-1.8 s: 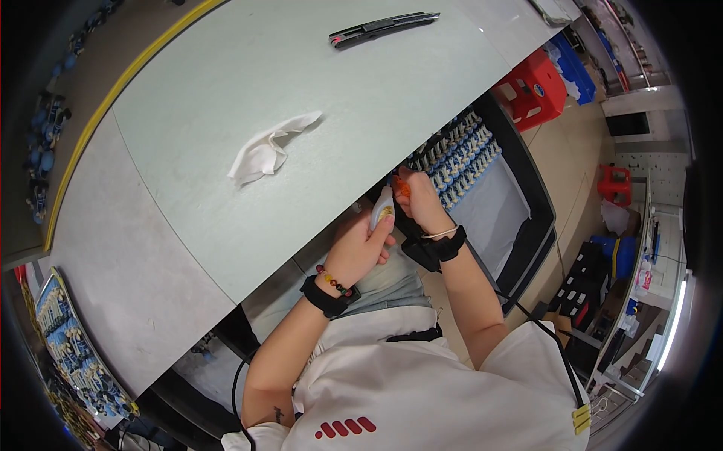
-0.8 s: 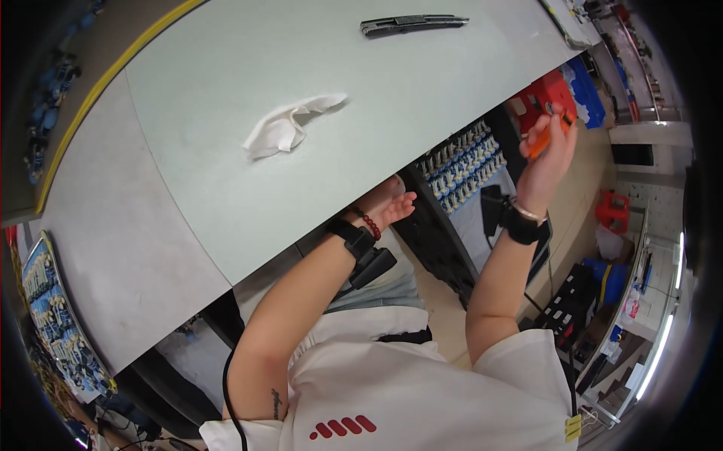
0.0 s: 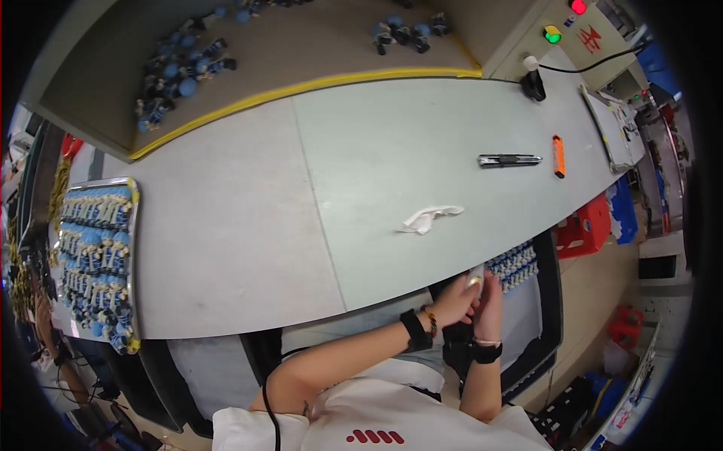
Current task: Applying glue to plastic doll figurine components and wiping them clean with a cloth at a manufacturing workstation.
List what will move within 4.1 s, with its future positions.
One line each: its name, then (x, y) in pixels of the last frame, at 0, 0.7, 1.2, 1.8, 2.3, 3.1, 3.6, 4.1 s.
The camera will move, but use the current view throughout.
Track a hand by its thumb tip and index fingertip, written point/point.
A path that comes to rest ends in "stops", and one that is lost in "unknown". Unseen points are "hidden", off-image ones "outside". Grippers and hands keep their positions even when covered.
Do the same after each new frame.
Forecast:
white glue bottle with blue needle tip: (474, 278) (468, 259) (531, 278) (521, 201) (530, 223) (481, 254) (490, 201) (468, 250)
white wiping cloth: (427, 219) (427, 219) (427, 219) (427, 219) (427, 219) (429, 218) (443, 136) (443, 136)
blue doll figurine with gray cape: hidden hidden hidden (139, 110) (187, 203) (360, 305) (327, 289) (333, 313)
left hand: (476, 282)/(475, 287) outside (467, 443)/(463, 445) (148, 123)/(139, 112) (200, 202)/(179, 179) (317, 317)/(347, 292) (339, 327)/(368, 289) (341, 337)/(363, 306)
right hand: (500, 275)/(486, 273) (465, 255)/(460, 253) (537, 277)/(529, 253) (513, 198)/(508, 179) (523, 223)/(514, 198) (493, 272)/(445, 235) (488, 202)/(467, 178) (508, 255)/(460, 210)

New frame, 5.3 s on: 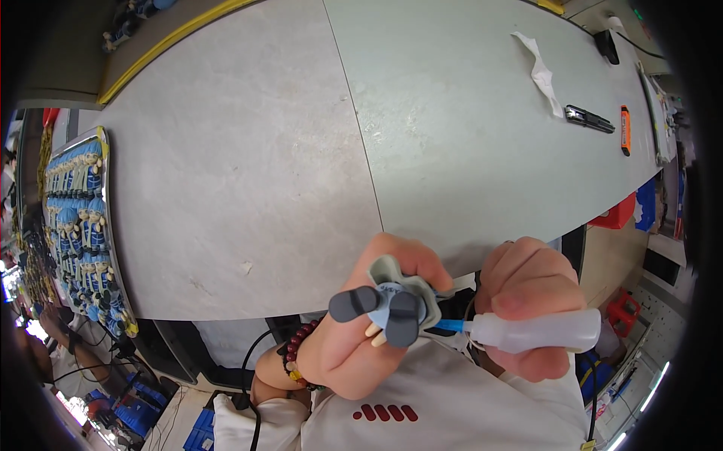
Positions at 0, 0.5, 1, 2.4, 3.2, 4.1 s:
white glue bottle with blue needle tip: (531, 331) (562, 334) (599, 307) (583, 333) (550, 344) (604, 329)
blue doll figurine with gray cape: (391, 308) (391, 308) (372, 291) (421, 349) (432, 341) (436, 324)
left hand: (396, 328)/(429, 274) (395, 325)/(428, 274) (382, 355)/(411, 303) (403, 362)/(431, 316) (419, 351)/(426, 296) (454, 361)/(430, 306)
right hand: (545, 397)/(501, 308) (591, 375)/(542, 326) (636, 325)/(601, 301) (622, 353)/(576, 327) (572, 393)/(524, 330) (638, 351)/(602, 326)

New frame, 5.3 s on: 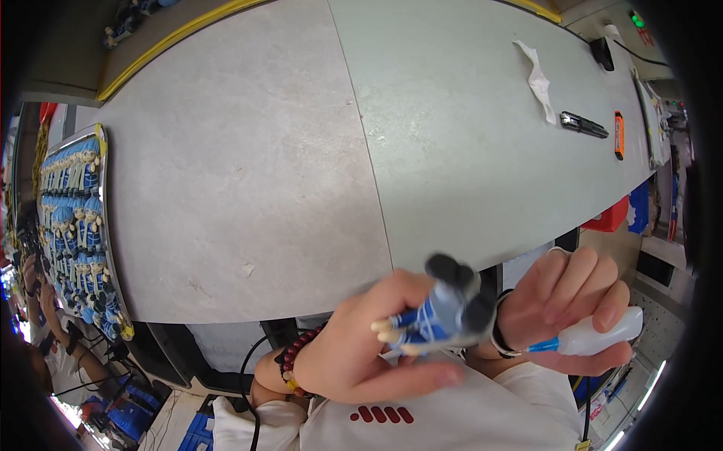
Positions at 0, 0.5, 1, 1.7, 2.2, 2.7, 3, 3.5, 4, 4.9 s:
white glue bottle with blue needle tip: (595, 333) (582, 332) (571, 334) (590, 192) (560, 171) stops
blue doll figurine with gray cape: (435, 316) (429, 301) (432, 302) (424, 305) (461, 318) (474, 330) (474, 336) (482, 335) (489, 335) (480, 314)
left hand: (447, 388)/(446, 291) (424, 371)/(428, 299) (428, 370)/(424, 287) (414, 382)/(418, 290) (421, 389)/(443, 308) (443, 398)/(451, 310) (446, 405)/(456, 320) (453, 401)/(464, 320) (457, 397)/(474, 318) (456, 403)/(468, 298)
right hand: (625, 356)/(597, 329) (600, 390)/(569, 328) (587, 397)/(550, 325) (589, 213)/(605, 166) (499, 340)/(568, 335) (450, 361)/(503, 379) (450, 365)/(507, 382) (455, 368)/(503, 381) (457, 373)/(502, 388) (573, 205)/(622, 175)

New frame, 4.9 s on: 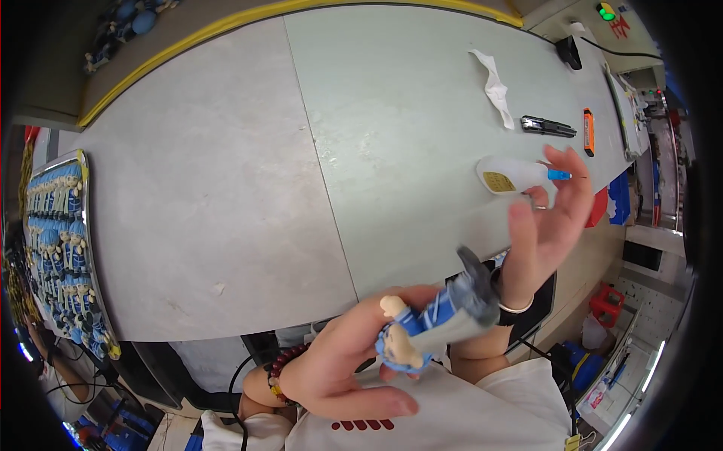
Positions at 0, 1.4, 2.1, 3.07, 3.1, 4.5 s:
white glue bottle with blue needle tip: (515, 175) (549, 294) (551, 317) (554, 331) (561, 325) (518, 329)
left hand: (414, 403)/(427, 305) (419, 351)/(433, 298) (415, 350)/(417, 301) (412, 349)/(406, 302) (407, 350)/(407, 303) (402, 339)/(403, 285)
right hand: (532, 207)/(585, 171) (558, 332)/(516, 298) (555, 351)/(523, 301) (554, 366)/(534, 310) (568, 364)/(549, 302) (557, 367)/(506, 318)

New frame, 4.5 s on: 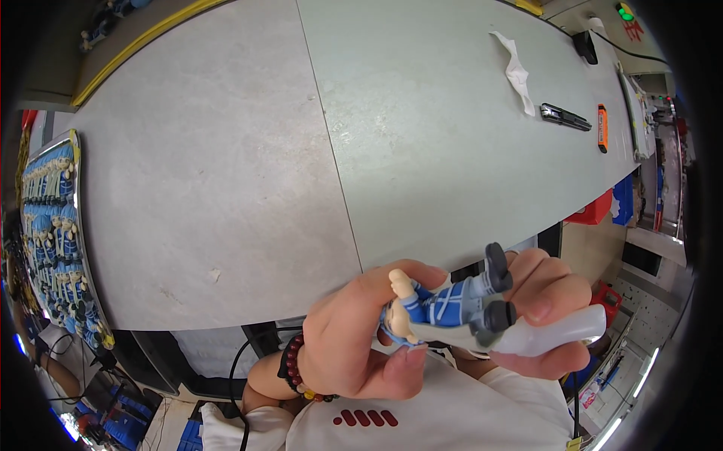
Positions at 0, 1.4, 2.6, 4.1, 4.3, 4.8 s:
white glue bottle with blue needle tip: (544, 333) (607, 245) (591, 209) (593, 254) (597, 265) (525, 373)
blue doll figurine with gray cape: (445, 309) (446, 318) (423, 331) (348, 356) (341, 366) (334, 332)
left hand: (417, 339)/(422, 279) (401, 350)/(415, 294) (433, 369)/(411, 311) (376, 375)/(407, 333) (392, 369)/(399, 339) (382, 335)/(376, 295)
right hand: (579, 375)/(532, 320) (629, 276)/(622, 209) (613, 214)/(606, 172) (621, 275)/(608, 199) (615, 309)/(616, 241) (527, 433)/(518, 363)

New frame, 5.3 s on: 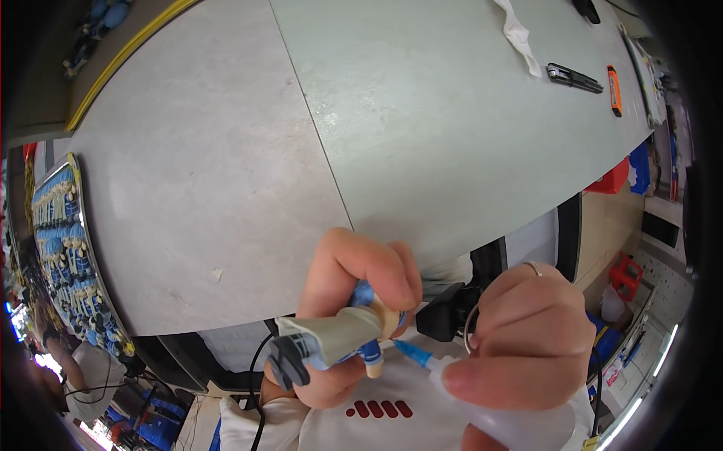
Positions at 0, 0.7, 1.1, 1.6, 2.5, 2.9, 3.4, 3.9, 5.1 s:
white glue bottle with blue needle tip: (499, 403) (616, 350) (633, 272) (620, 237) (617, 241) (614, 241) (612, 243) (608, 239) (617, 192)
blue doll figurine with gray cape: (341, 336) (336, 310) (388, 305) (374, 336) (389, 318) (393, 311) (383, 309) (362, 338) hidden
left hand: (396, 342)/(402, 283) (368, 378)/(407, 324) (409, 380)/(422, 298) (454, 365)/(423, 313) (437, 379)/(445, 264) (409, 371)/(420, 300) (383, 352)/(416, 287) (386, 394)/(427, 332) (217, 266)/(210, 264)
right hand: outside/(464, 381) (615, 396)/(618, 352) (653, 306)/(640, 246) (651, 255)/(624, 206) (649, 257)/(617, 217) (648, 257)/(613, 221) (644, 261)/(610, 222) (640, 254)/(604, 213) (641, 200)/(607, 179)

